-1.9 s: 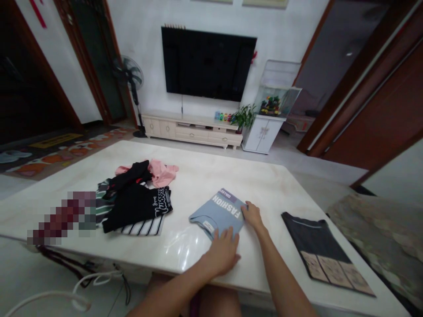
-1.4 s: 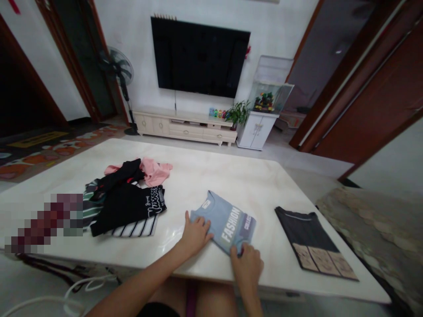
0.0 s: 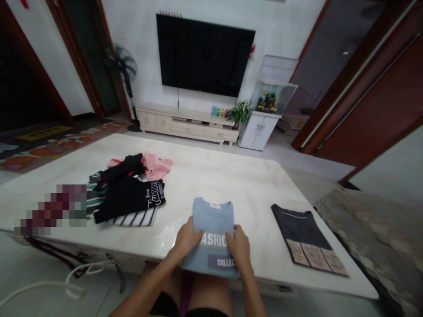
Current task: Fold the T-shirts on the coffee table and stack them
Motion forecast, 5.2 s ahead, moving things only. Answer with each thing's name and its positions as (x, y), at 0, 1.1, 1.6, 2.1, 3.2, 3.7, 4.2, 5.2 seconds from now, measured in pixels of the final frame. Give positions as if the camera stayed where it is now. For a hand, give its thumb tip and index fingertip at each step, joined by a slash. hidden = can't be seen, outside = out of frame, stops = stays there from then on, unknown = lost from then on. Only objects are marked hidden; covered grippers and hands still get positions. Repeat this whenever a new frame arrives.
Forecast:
light blue FASHION T-shirt: (213, 238) (308, 239) (307, 239) (292, 217) stops
black T-shirt with white lettering: (129, 198) (129, 198) (129, 198) (129, 198) (128, 199) (197, 204) (217, 228) (210, 223)
left hand: (201, 230)/(197, 216) (295, 241)/(279, 219) (309, 286)/(300, 258) (166, 202)/(166, 198) (165, 201)/(165, 198) (183, 210)/(188, 192) (155, 181)/(161, 167) (187, 268)/(199, 252)
right hand: (230, 232)/(230, 228) (323, 231)/(323, 227) (312, 230)/(316, 224) (288, 227)/(293, 218) (160, 230)/(165, 207) (224, 189)/(217, 185) (301, 185)/(294, 166) (222, 267)/(225, 257)

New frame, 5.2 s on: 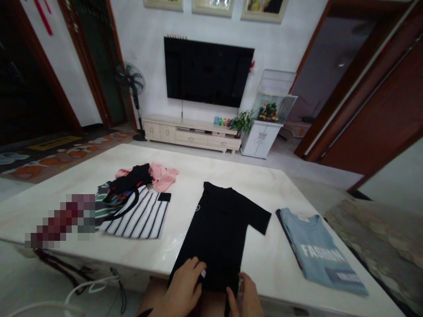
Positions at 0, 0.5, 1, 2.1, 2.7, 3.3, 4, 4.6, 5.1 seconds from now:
black T-shirt with white lettering: (218, 236) (219, 242) (238, 270) (225, 232) (223, 224) (222, 224) (219, 224) (220, 225) (226, 226)
left hand: (196, 286)/(208, 268) (176, 245)/(181, 240) (151, 218)/(153, 214) (176, 241)/(178, 238) (203, 196)/(202, 191) (190, 180)/(190, 178) (208, 192)/(204, 183) (185, 184)/(185, 180) (185, 176)/(183, 177)
right hand: (233, 285)/(235, 274) (257, 275)/(255, 268) (316, 250)/(311, 238) (277, 258)/(273, 257) (239, 202)/(243, 195) (240, 202)/(243, 194) (229, 199)/(233, 192) (225, 195)/(227, 190) (185, 248)/(177, 244)

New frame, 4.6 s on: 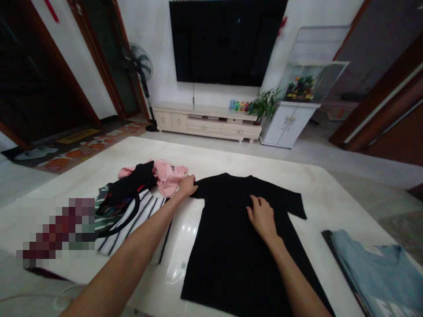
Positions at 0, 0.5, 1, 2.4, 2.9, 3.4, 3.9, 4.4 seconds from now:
black T-shirt with white lettering: (239, 242) (248, 250) (258, 249) (257, 249) (253, 249) (247, 252) (243, 247) (240, 250)
left hand: (196, 187)/(195, 181) (195, 177)/(193, 179) (237, 173)/(232, 169) (247, 199)/(240, 184) (237, 188)/(240, 189) (235, 185)/(232, 182) (235, 188)/(236, 177) (258, 201)/(255, 189)
right hand: (247, 206)/(249, 198) (193, 287)/(183, 279) (253, 296)/(247, 284) (298, 207)/(307, 207) (269, 183)/(270, 183) (286, 268)/(288, 262) outside/(264, 288) (264, 293)/(261, 263)

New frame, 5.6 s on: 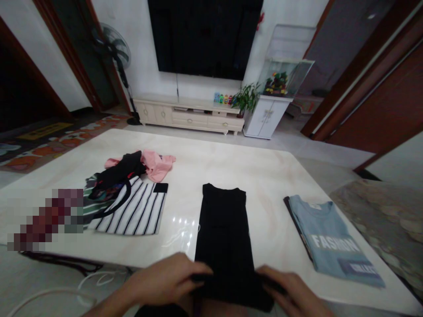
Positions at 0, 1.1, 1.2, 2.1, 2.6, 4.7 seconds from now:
black T-shirt with white lettering: (225, 247) (220, 197) (224, 176) (228, 219) (226, 232) (315, 225)
left hand: (198, 277)/(213, 272) (212, 175)/(213, 169) (212, 167)/(214, 160) (217, 215)/(220, 209) (216, 219)/(213, 203) (114, 246)/(117, 236)
right hand: (264, 282)/(253, 265) (245, 181)/(246, 178) (256, 178)/(258, 171) (239, 245)/(238, 250) (227, 235)/(233, 219) (278, 220)/(281, 217)

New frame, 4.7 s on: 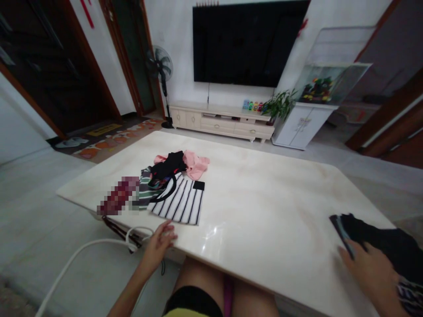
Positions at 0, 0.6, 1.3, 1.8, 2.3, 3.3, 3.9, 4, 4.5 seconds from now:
black T-shirt with white lettering: (387, 247) outside stops
white T-shirt with black stripes: (180, 201) (188, 207) (278, 239) (282, 240) (291, 244) (284, 233) (310, 149) (287, 183) (272, 223)
left hand: (169, 227)/(167, 220) (221, 221)/(224, 213) (237, 240)/(241, 232) (243, 270)/(252, 261) (242, 201)/(233, 208) (227, 219)/(222, 222) (233, 132)/(227, 134) (227, 179)/(219, 174) (210, 229)/(212, 229)
right hand: (326, 238)/(328, 235) (213, 237)/(212, 217) (330, 215)/(328, 206) (259, 284)/(248, 266) (363, 253)/(352, 250) (333, 244)/(327, 241) (422, 172)/(400, 171) (351, 216)/(352, 215) (328, 281)/(323, 280)

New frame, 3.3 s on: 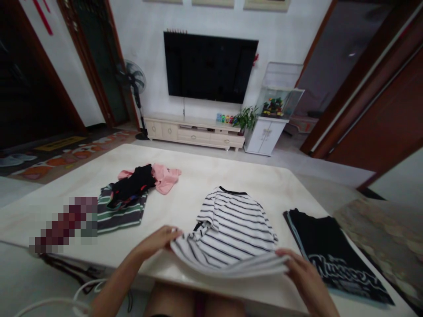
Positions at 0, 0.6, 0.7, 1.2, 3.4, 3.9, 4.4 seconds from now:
white T-shirt with black stripes: (231, 236) (242, 161) (231, 190) (227, 229) (218, 243) stops
phone in dark red case: (66, 225) (66, 225) (66, 225) (66, 225) outside outside outside
left hand: (188, 230)/(185, 234) (186, 147)/(184, 148) (186, 190)/(181, 186) (174, 244)/(178, 243) outside/(17, 294) unknown
right hand: (277, 239)/(274, 237) (318, 172)/(309, 173) (286, 212)/(289, 211) (281, 274)/(279, 274) (230, 254)/(232, 236) outside outside/(198, 303)

